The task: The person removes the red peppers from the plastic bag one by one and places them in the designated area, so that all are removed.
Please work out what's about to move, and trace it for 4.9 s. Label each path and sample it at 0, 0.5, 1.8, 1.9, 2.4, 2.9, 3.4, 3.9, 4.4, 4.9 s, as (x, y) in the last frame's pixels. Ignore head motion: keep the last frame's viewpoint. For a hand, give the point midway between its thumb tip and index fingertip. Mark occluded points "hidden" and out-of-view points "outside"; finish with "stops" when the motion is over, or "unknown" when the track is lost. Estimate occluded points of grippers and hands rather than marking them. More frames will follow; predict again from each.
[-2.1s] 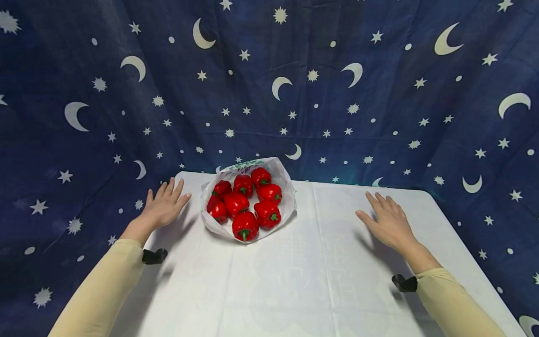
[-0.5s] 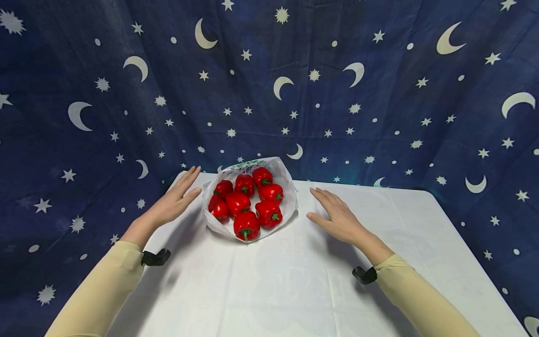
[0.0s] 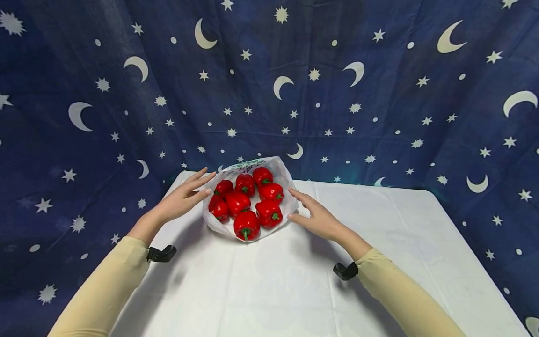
red bell pepper: (269, 214) (269, 214) (268, 214) (268, 214) (268, 214) (268, 214) (269, 213) (284, 209) (309, 203) (321, 200)
right hand: (290, 203) (275, 201) (269, 208) (269, 208) (268, 208) (269, 208) (271, 207) (289, 204) (316, 198) (328, 195)

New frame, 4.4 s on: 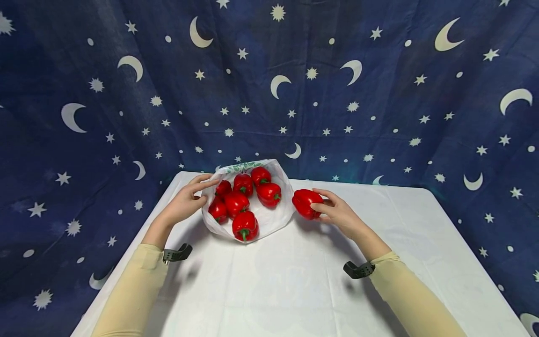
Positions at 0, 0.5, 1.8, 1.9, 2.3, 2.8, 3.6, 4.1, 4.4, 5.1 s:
red bell pepper: (307, 203) (319, 199) (328, 194) stops
right hand: (314, 198) (326, 195) (332, 189) (331, 189) (329, 189) (331, 188) (339, 188) (340, 187) (336, 189) (312, 198)

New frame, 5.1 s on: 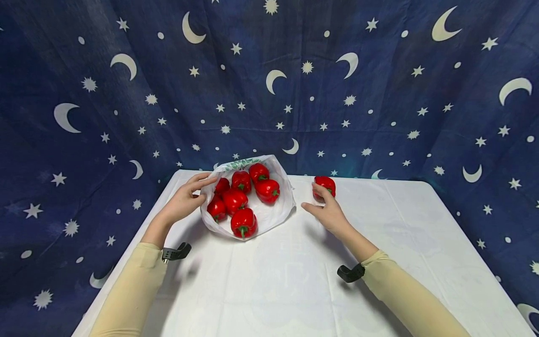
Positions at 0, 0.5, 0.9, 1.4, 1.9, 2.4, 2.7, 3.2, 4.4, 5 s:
red bell pepper: (243, 223) (243, 223) (243, 223) (243, 223) (243, 223) (244, 222) (244, 223) (244, 222) (262, 214) (286, 208)
right hand: (309, 194) (286, 203) (268, 209) (256, 214) (251, 214) (249, 214) (249, 215) (247, 216) (266, 206) (291, 201)

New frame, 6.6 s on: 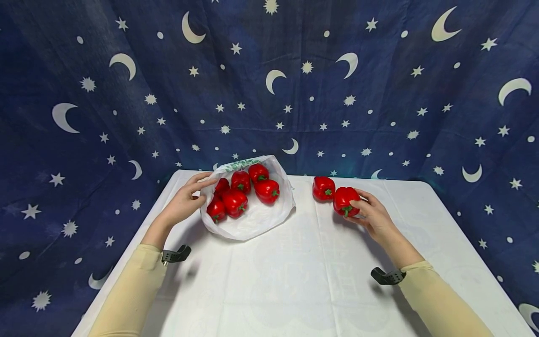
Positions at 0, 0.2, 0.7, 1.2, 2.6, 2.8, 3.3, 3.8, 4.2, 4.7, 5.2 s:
red bell pepper: (346, 201) (350, 200) (355, 196) (355, 191) stops
right hand: (355, 195) (359, 194) (365, 189) (363, 184) (361, 183) (362, 183) (370, 182) (378, 178) (361, 175) (326, 185) (294, 195)

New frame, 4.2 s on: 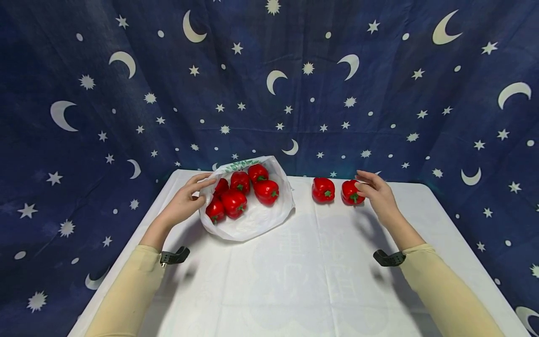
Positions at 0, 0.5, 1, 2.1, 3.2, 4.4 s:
right hand: (361, 176) (326, 186) (294, 196) (241, 203) (237, 198) (235, 198)

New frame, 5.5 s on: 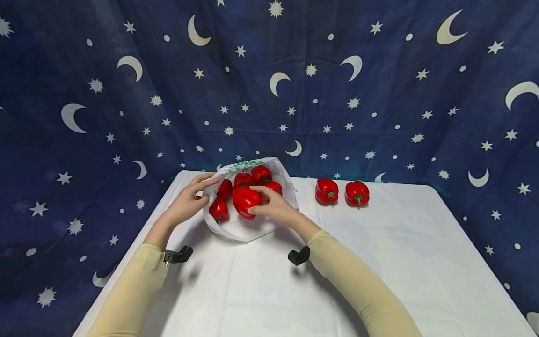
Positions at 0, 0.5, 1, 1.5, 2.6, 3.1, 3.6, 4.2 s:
red bell pepper: (248, 202) (281, 204) (324, 201) (365, 193) (390, 194) stops
right hand: (250, 199) (286, 201) (331, 199) (374, 188) (400, 187) (399, 189) unknown

